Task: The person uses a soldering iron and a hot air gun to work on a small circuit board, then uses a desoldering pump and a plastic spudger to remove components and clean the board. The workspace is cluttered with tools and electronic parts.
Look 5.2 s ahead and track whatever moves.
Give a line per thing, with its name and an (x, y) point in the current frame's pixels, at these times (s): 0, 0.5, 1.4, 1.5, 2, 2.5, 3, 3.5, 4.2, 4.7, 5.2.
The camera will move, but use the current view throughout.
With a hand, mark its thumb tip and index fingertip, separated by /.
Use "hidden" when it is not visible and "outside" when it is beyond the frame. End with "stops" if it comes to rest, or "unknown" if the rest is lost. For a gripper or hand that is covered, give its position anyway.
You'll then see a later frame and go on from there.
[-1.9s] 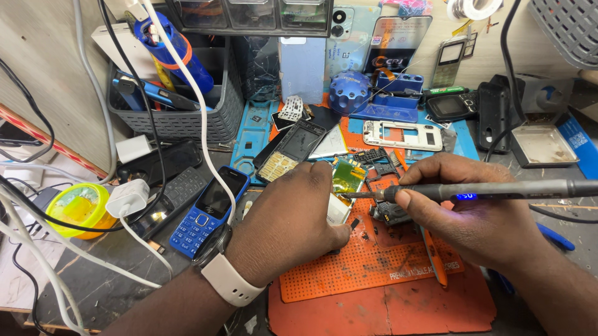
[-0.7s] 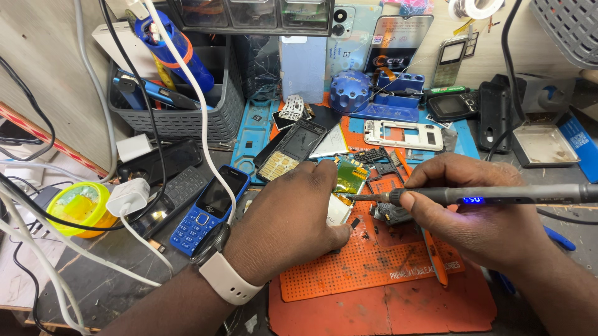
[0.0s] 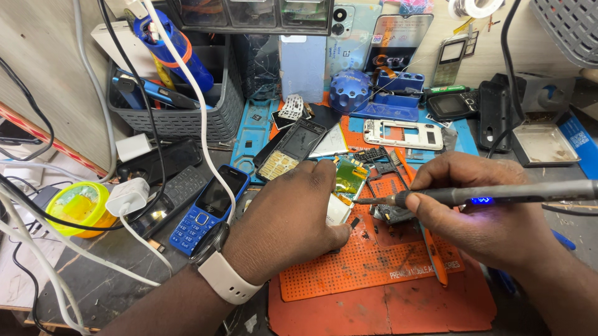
grey soldering iron with blue display: (493, 194) (540, 176) outside outside (585, 112) outside stops
green phone circuit board with white display: (344, 189) (342, 190) (338, 195) (336, 198) (329, 191) (330, 187) (333, 189) (333, 189) (331, 188) (337, 189) (337, 190)
left hand: (340, 235)/(324, 182) (343, 232)/(324, 181) (338, 235)/(320, 182) (336, 236)/(317, 183) (327, 225)/(310, 182) (330, 222)/(308, 180) (330, 224)/(312, 181) (331, 226)/(313, 184) (335, 223)/(315, 180) (336, 225)/(320, 178) (335, 225)/(319, 183)
right hand: (411, 202)/(418, 194) (448, 144)/(467, 135) outside outside (523, 122)/(535, 146) outside outside outside outside outside outside

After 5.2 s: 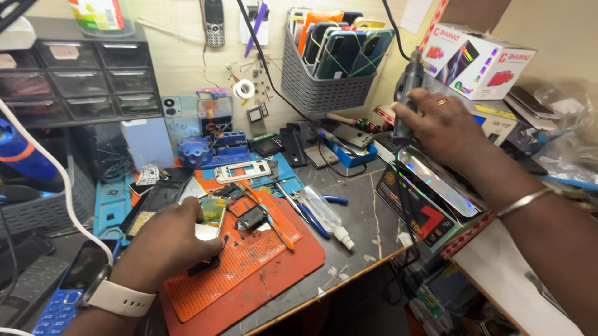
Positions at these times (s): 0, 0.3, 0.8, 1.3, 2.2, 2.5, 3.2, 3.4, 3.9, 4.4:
dark grey hot air gun: (407, 98) (415, 97) (373, 132) (301, 191) (207, 136) (210, 140) (212, 141) (214, 140) (228, 136) (228, 138)
left hand: (216, 247)/(194, 221) (217, 246)/(196, 219) (225, 238)/(201, 212) (214, 253)/(185, 217) (207, 259)/(188, 224) stops
right hand: (418, 128)/(400, 109) (416, 114)/(418, 82) (427, 93)/(456, 66) (361, 127)/(364, 120) (226, 126)/(229, 126) (232, 125)/(237, 123) (233, 137)/(238, 129) (232, 136)/(237, 128) stops

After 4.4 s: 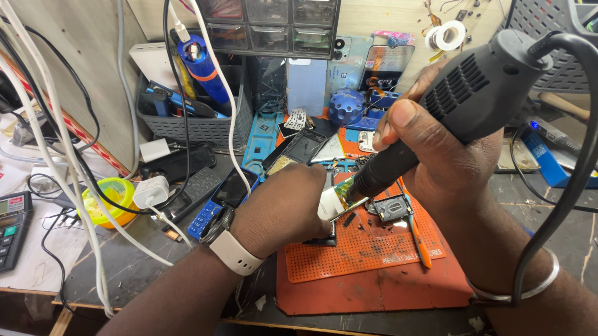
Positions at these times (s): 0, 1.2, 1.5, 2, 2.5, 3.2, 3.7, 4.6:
dark grey hot air gun: (441, 112) (444, 112) (445, 110) (443, 111) (446, 111) (449, 113) (462, 100) (454, 111)
left hand: (324, 232)/(314, 189) (324, 232)/(313, 188) (324, 231)/(313, 188) (324, 233)/(313, 188) (327, 232)/(317, 194) (317, 228)/(312, 188) (318, 225)/(311, 192) (315, 217)/(307, 186)
right hand: (405, 109)/(418, 101) (405, 108)/(420, 99) (405, 109)/(418, 101) (405, 113)/(418, 101) (406, 112)/(422, 100) (413, 111)/(424, 101) (449, 85)/(437, 95) (468, 84)/(443, 98)

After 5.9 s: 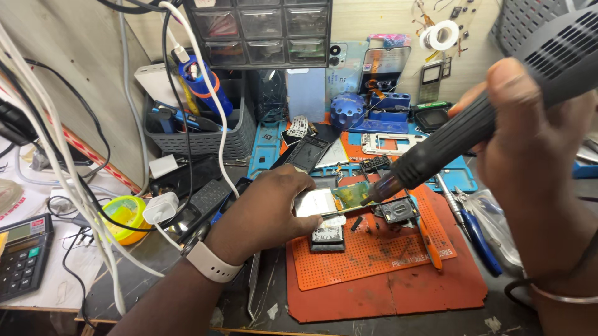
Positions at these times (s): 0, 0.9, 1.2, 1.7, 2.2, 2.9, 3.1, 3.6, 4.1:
dark grey hot air gun: (500, 105) (460, 124) (462, 123) (461, 116) (464, 116) (466, 113) (468, 113) (470, 113) (465, 115)
left hand: (318, 225)/(310, 191) (319, 227)/(307, 196) (319, 225)/(303, 198) (323, 223)/(310, 197) (326, 223)/(309, 195) (335, 208)/(327, 188) (318, 202)/(318, 195) (317, 198)/(313, 199) (318, 198)/(313, 199)
right hand: (503, 68)/(491, 104) (422, 122)/(424, 136) (424, 120)/(424, 136) (426, 113)/(426, 126) (425, 113)/(427, 123) (427, 110)/(432, 126) (427, 112)/(432, 126) stops

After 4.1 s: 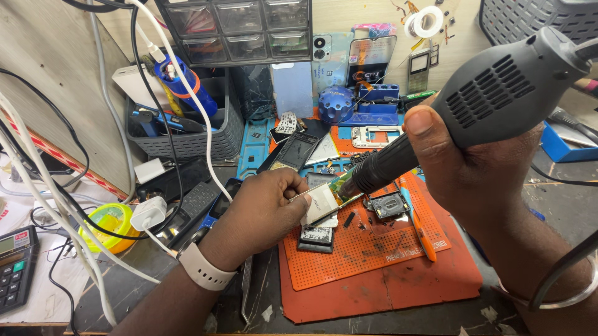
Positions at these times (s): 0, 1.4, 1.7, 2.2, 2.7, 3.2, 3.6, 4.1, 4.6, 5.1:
left hand: (309, 199)/(304, 200) (313, 197)/(307, 194) (318, 228)/(310, 191) (319, 213)/(312, 201) (318, 217)/(308, 197) (319, 213)/(307, 202) (319, 217)/(309, 198) (317, 219)/(311, 194) (316, 225)/(311, 185) (317, 225)/(312, 189)
right hand: (413, 112)/(418, 123) (413, 113)/(420, 126) (409, 116)/(417, 126) (413, 114)/(421, 125) (410, 115)/(418, 126) (409, 113)/(417, 123) (408, 111)/(417, 127) (404, 110)/(418, 134) stops

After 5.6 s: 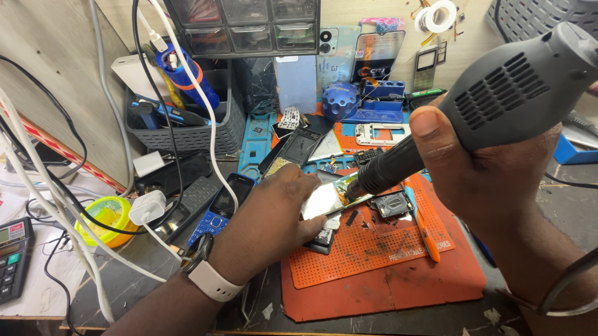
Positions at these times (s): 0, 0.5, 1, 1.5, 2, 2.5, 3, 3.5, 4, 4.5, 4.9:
dark grey hot air gun: (462, 111) (464, 115) (466, 116) (467, 116) (466, 117) (467, 116) (481, 113) (470, 117) stops
green phone circuit board with white display: (337, 194) (338, 193) (338, 192) (340, 192) (339, 192) (340, 191) (355, 197) stops
left hand: (322, 224)/(318, 186) (325, 221)/(314, 192) (324, 223)/(311, 197) (325, 223)/(308, 194) (324, 223)/(307, 194) (323, 222)/(308, 192) (341, 225)/(334, 186) (341, 224)/(334, 184) (339, 230)/(326, 194) (342, 230)/(320, 200) (341, 229)/(322, 197)
right hand: (417, 113)/(430, 128) (419, 117)/(433, 131) (420, 116)/(438, 130) (422, 118)/(439, 134) (418, 125)/(440, 134) (421, 121)/(442, 134) (431, 117)/(451, 126) (419, 118)/(451, 131) (420, 118)/(451, 127) stops

